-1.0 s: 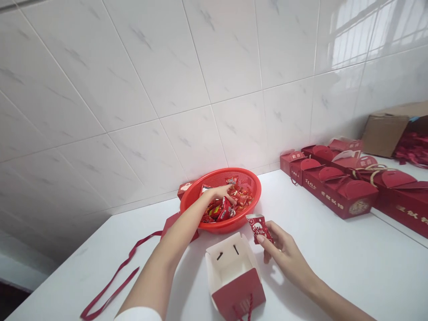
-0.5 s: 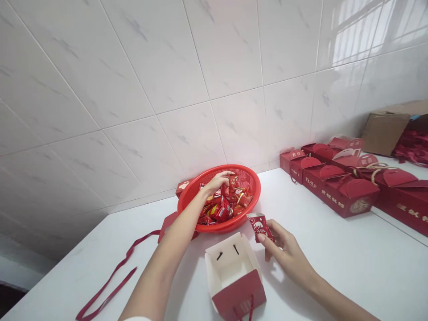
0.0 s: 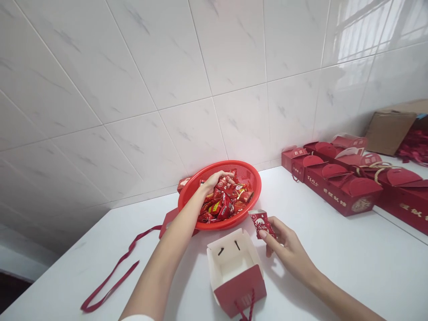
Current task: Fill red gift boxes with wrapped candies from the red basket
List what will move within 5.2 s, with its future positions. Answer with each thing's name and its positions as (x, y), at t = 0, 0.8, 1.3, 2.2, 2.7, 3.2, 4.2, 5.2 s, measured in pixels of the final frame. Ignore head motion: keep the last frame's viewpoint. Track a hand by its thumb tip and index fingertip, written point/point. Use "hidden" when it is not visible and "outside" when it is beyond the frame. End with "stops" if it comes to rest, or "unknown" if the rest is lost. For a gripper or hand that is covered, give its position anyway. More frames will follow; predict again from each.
red gift box with cord handles: (236, 274) (236, 274) (236, 274) (236, 274) (236, 274) (236, 274) (236, 274) (241, 255)
dark red and white candy packets: (261, 225) (263, 224) (263, 224) (269, 214) (288, 212) (291, 213) (288, 216) (249, 214)
small red and gold wrapped candy: hidden hidden hidden (249, 175) (266, 197) (270, 206) (269, 211) (234, 237)
small red wrapped candy: hidden hidden hidden hidden hidden hidden (236, 190) (226, 223)
left hand: (230, 174)/(233, 178) (242, 185)/(241, 185) (229, 211)/(233, 197) (253, 177)/(254, 172) (272, 201)/(274, 186) (270, 192)/(274, 180) (237, 196)/(240, 184) (219, 241)/(226, 234)
right hand: (260, 229)/(257, 231) (260, 229)/(258, 231) (261, 229)/(260, 231) (269, 217)/(265, 216) (277, 213)/(271, 206) (282, 208)/(276, 209) (281, 213)/(278, 215) (237, 223)/(232, 215)

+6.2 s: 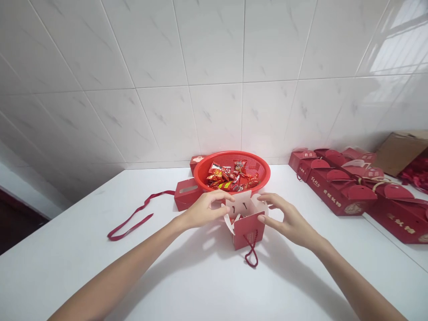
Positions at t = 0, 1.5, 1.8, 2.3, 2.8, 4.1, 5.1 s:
red gift box with cord handles: (245, 222) (241, 228) (240, 227) (241, 227) (241, 228) (242, 236) (385, 223)
left hand: (230, 209)/(235, 202) (244, 227)/(243, 213) (245, 228)/(241, 213) (245, 225)/(241, 212) (229, 222)/(238, 208) (255, 242)/(265, 202) (234, 231)/(242, 214)
right hand: (259, 217)/(254, 202) (258, 220)/(260, 228) (265, 221)/(267, 228) (270, 237)/(251, 209) (263, 242)/(246, 219) (247, 201)/(245, 206) (414, 197)/(415, 203)

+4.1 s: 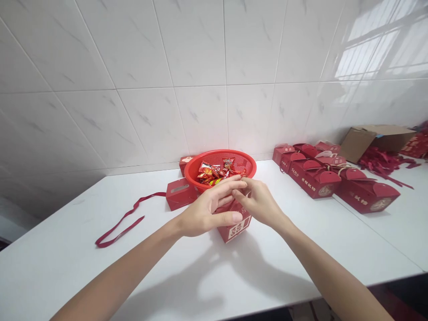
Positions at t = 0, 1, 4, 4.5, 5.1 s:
red gift box with cord handles: (234, 220) (348, 197) (334, 190) stops
left hand: (244, 217)/(251, 186) (226, 214)/(233, 201) unknown
right hand: (236, 190)/(235, 194) (363, 175)/(364, 179) (264, 225)/(257, 227) (261, 227)/(257, 231) (262, 225)/(259, 226)

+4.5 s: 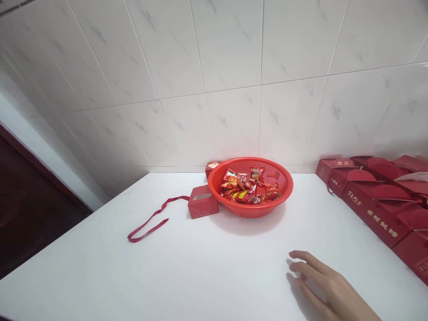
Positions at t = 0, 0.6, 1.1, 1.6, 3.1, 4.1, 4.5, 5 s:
red gift box with cord handles: hidden (157, 227) (245, 263) (237, 286) (240, 262) (235, 258) stops
right hand: (297, 276)/(289, 276) (298, 270)/(292, 268) (292, 272)/(285, 235) (255, 272)/(256, 267) (264, 252)/(256, 226) (276, 239)/(265, 236) (273, 238)/(266, 240) (289, 221)/(282, 211)

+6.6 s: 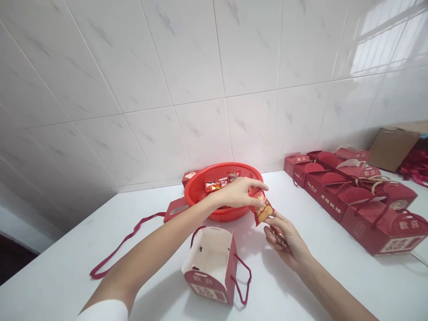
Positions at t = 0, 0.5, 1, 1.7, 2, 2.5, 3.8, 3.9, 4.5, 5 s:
red and gold snack packet: (263, 209) (265, 213) (263, 215) (261, 215) (261, 216) (262, 216) (259, 218) stops
dark red and white wrapped candy: (280, 236) (285, 242) (283, 243) (281, 242) (281, 245) (282, 245) (280, 249) stops
left hand: (264, 205)/(271, 193) (225, 196)/(226, 193) unknown
right hand: (263, 217)/(265, 215) (268, 208)/(271, 219) (264, 210)/(267, 221) (262, 213)/(266, 221) (262, 213)/(265, 221) (263, 211)/(267, 219) (260, 214)/(264, 221) stops

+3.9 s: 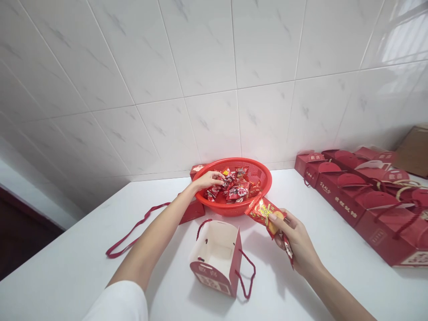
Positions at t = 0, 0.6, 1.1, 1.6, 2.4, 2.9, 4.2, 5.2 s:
red gift box with cord handles: (217, 259) (217, 259) (217, 259) (217, 259) (217, 259) (217, 259) (216, 262) (211, 273)
red and gold snack packet: (266, 214) (266, 215) (266, 214) (266, 215) (265, 216) (264, 216) (255, 198) (215, 269)
dark red and white wrapped candy: (288, 249) (288, 249) (287, 250) (287, 251) (286, 252) (286, 252) (272, 236) hidden
left hand: (225, 183)/(224, 181) (214, 185)/(219, 183) (213, 199)/(223, 192) (216, 184)/(220, 177) (217, 200)/(215, 197) (226, 187)/(220, 189) (214, 252)/(223, 229) (203, 290)/(214, 227)
right hand: (268, 211)/(271, 218) (269, 212)/(270, 218) (268, 211)/(270, 217) (267, 213)/(268, 217) (266, 214)/(267, 219) (266, 213)/(268, 218) (251, 202)/(260, 205) (189, 224)/(196, 226)

